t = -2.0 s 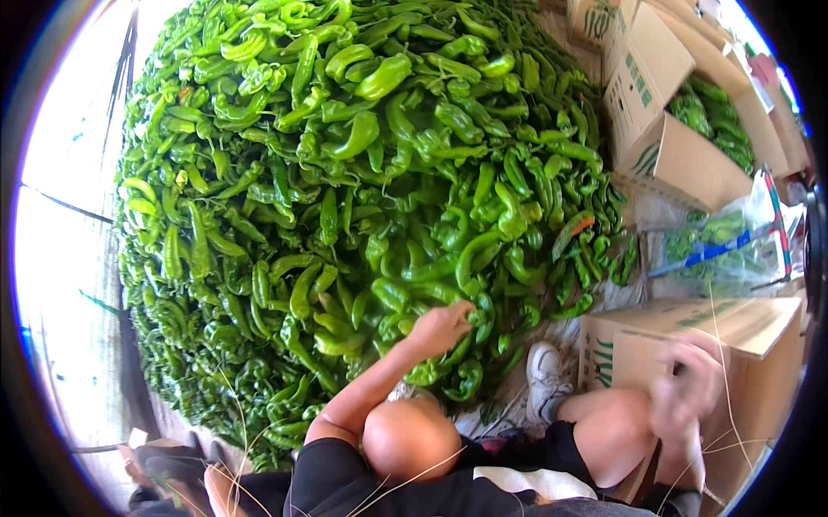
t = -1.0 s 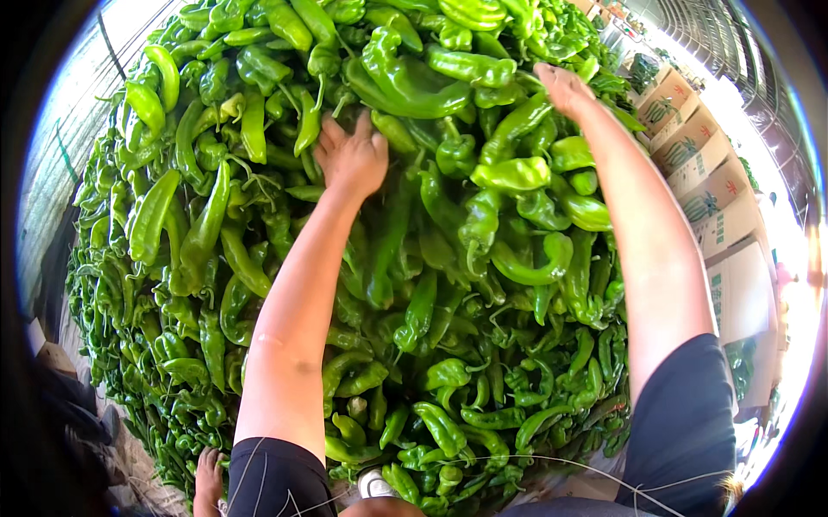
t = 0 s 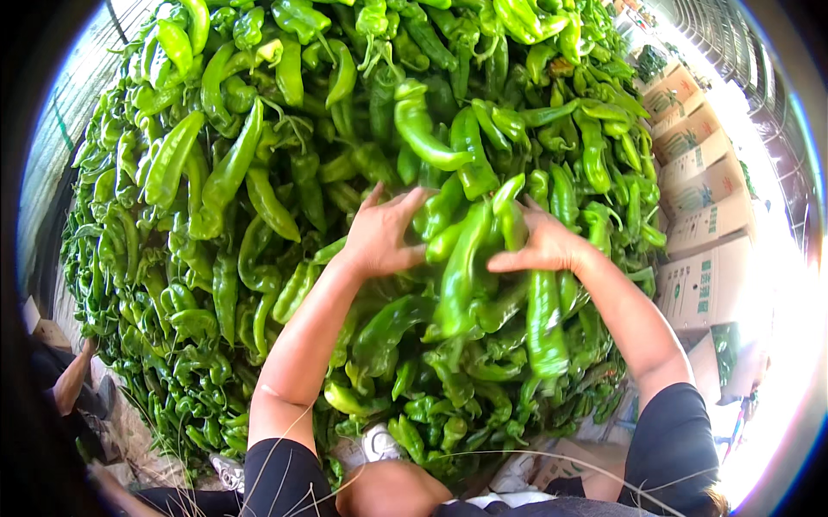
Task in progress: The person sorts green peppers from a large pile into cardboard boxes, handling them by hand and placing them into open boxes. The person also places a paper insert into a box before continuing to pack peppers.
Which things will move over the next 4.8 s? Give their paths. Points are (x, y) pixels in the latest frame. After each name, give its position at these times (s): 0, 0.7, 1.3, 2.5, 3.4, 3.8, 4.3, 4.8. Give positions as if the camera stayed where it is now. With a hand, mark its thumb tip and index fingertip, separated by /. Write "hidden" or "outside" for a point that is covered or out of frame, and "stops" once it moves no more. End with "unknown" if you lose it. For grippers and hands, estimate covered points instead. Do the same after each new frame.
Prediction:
bunch of long light green peppers: (466, 265) (551, 312) (540, 405) (488, 384) (484, 380) (482, 390) (474, 399) (496, 398)
large hooked green pepper: (424, 132) (500, 254) (500, 254) hidden hidden hidden hidden hidden
left hand: (429, 246)/(432, 188) (508, 402)/(525, 360) (554, 414)/(549, 363) (466, 366)/(478, 327) (456, 388)/(461, 330) (457, 391)/(465, 332) (442, 369)/(458, 336) (484, 407)/(465, 344)
right hand: (494, 270)/(487, 205) (635, 333)/(624, 329) (617, 364)/(581, 364) (565, 383)/(537, 392) (567, 375)/(560, 401) (538, 405)/(550, 378) (546, 433)/(537, 399) (525, 430)/(533, 390)

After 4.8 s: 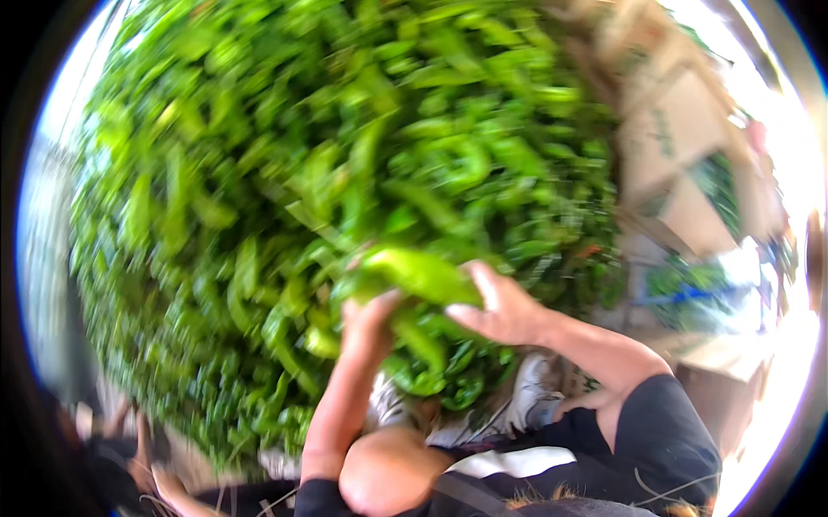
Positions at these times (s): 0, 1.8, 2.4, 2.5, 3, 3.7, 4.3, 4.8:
bunch of long light green peppers: (414, 287) (351, 289) (360, 319) (361, 314) (365, 316) (377, 301) (366, 300) (566, 270)
left hand: (394, 294)/(376, 249) (338, 307)/(356, 259) (339, 325)/(364, 285) (343, 315)/(362, 276) (314, 330)/(370, 274) (329, 327)/(380, 267) (306, 331)/(365, 253) (604, 310)/(569, 203)
right hand: (454, 310)/(458, 271) (406, 271)/(399, 236) (411, 198)/(411, 169) (388, 215)/(397, 182) (424, 248)/(415, 212) (426, 242)/(400, 212) (459, 140)/(434, 155) (622, 293)/(627, 184)

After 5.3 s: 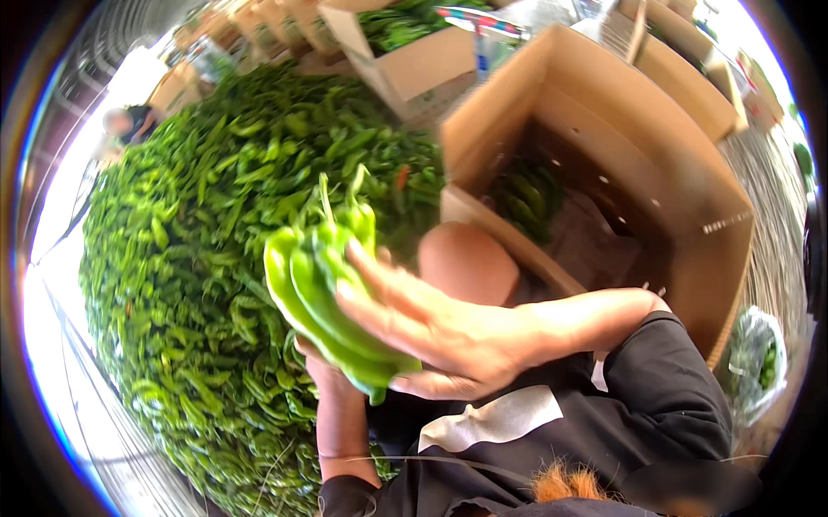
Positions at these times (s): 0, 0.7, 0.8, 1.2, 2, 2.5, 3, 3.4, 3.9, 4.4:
bunch of long light green peppers: (334, 300) (556, 308) (568, 317) (598, 262) (551, 291) (567, 274) hidden hidden hidden hidden
bunch of glossy green peppers: hidden hidden hidden hidden hidden hidden hidden (350, 284) (294, 341) (296, 340)
curved dark green pepper: hidden hidden hidden hidden hidden hidden hidden hidden (279, 287) (294, 318)
left hand: (295, 318)/(325, 254) (511, 241)/(574, 258) (525, 249)/(588, 263) (562, 251)/(621, 280) (587, 299)/(599, 328) (509, 302)/(541, 308) (285, 315)/(281, 306) (347, 295)/(330, 279) (284, 345)/(290, 327) (291, 346)/(291, 327)
right hand: (406, 386)/(346, 287) (587, 306)/(537, 255) (597, 311)/(546, 269) (620, 262)/(584, 261) (559, 291)/(565, 271) (563, 297)/(570, 278) (580, 179)/(578, 159) (298, 269)/(293, 270) (292, 285)/(282, 269) (287, 322)/(290, 306)

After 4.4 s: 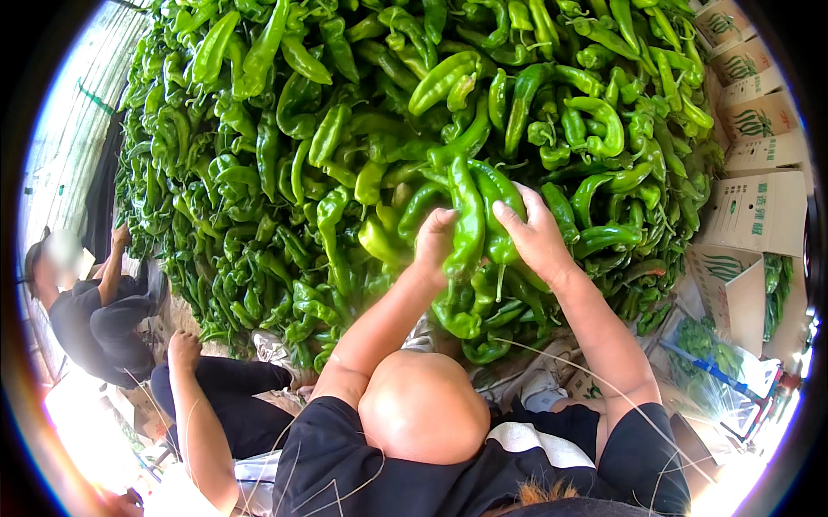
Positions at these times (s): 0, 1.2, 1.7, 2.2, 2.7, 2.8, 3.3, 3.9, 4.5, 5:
bunch of glossy green peppers: (464, 217) (475, 225) (429, 224) (420, 219) (433, 226) (426, 202) (424, 234) (440, 245) (456, 247) (559, 242)
long dark green pepper: (523, 101) (523, 101) (523, 116) (467, 101) (517, 98) stops
left hand: (448, 209)/(483, 202) (488, 250)/(478, 231) (403, 208)/(425, 201) (408, 204)/(424, 187) (417, 239)/(453, 200) (425, 237)/(444, 180) (407, 229)/(431, 193) (402, 258)/(444, 218) (417, 255)/(461, 216) (534, 272)/(575, 228)
right hand: (498, 204)/(509, 182) (788, 282)/(790, 277) (538, 95)/(526, 75) (465, 116)/(468, 93) (410, 174)/(397, 168) (417, 97)/(399, 84) (466, 75)/(495, 58) (447, 220)/(459, 186) (625, 197)/(634, 180) (572, 327)/(646, 260)

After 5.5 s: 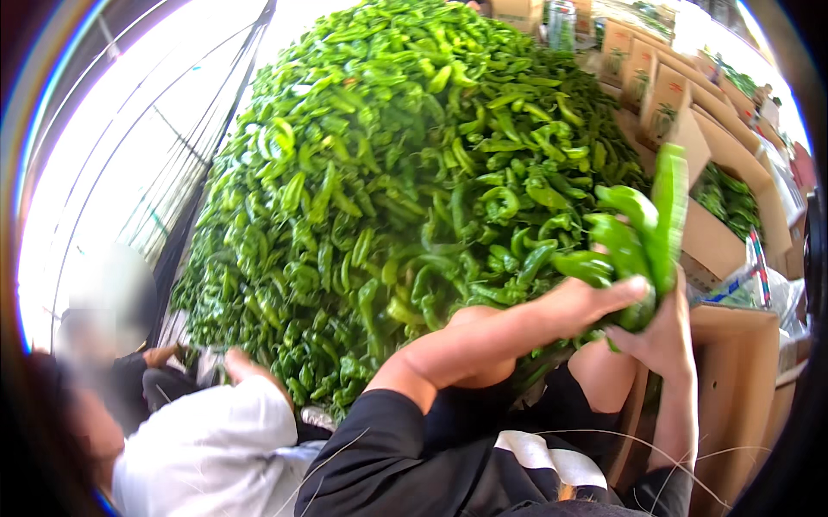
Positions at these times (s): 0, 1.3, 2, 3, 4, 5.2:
bunch of glossy green peppers: (637, 239) (678, 457) (607, 452) hidden hidden hidden
left hand: (641, 286)/(649, 251) (625, 429)/(654, 400) (618, 424)/(645, 403) (539, 285)/(546, 267) (462, 261)/(471, 259) (459, 261)/(465, 257)
right hand: (612, 329)/(657, 248) (681, 467)/(689, 439) (601, 460)/(633, 456) (561, 272)/(551, 298) (530, 219)/(544, 199) (548, 199)/(562, 197)

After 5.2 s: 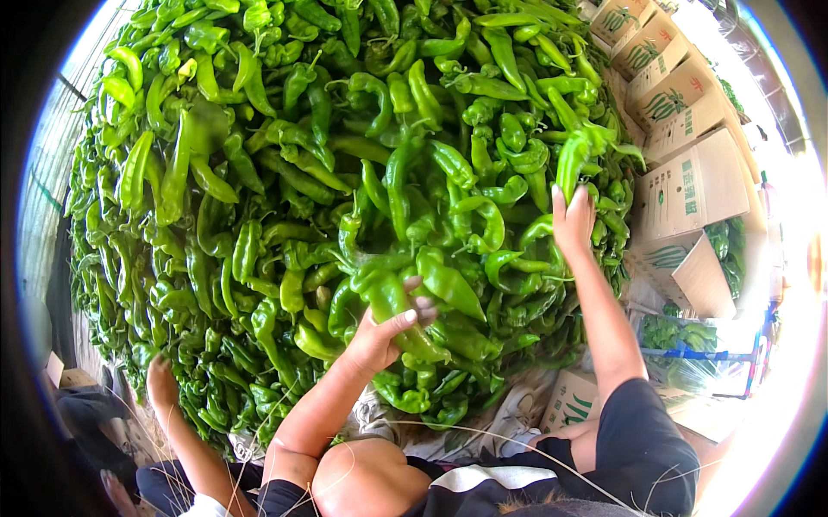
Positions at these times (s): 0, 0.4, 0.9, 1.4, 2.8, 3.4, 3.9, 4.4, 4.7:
bunch of pale green peppers: (395, 304) (402, 307) (414, 298) (434, 288) (418, 311) (463, 318) (636, 393) (669, 471) (678, 500)
pair of deep green peppers: hidden hidden hidden hidden (564, 231) (732, 391) (600, 500) (578, 460) (593, 458)
left hand: (413, 313)/(416, 282) (388, 309)/(411, 275) (402, 300)/(434, 279) (430, 312)/(456, 263) (387, 325)/(434, 278) (441, 338)/(482, 264) (653, 476)/(666, 297) outside/(679, 424) outside/(672, 473)
right hand: (550, 190)/(568, 189) (530, 179)/(534, 171) (535, 203)/(557, 175) (508, 270)/(507, 245) (540, 212)/(568, 190) (728, 418)/(731, 331) (615, 501)/(609, 494) (567, 465)/(577, 470) (604, 462)/(606, 465)

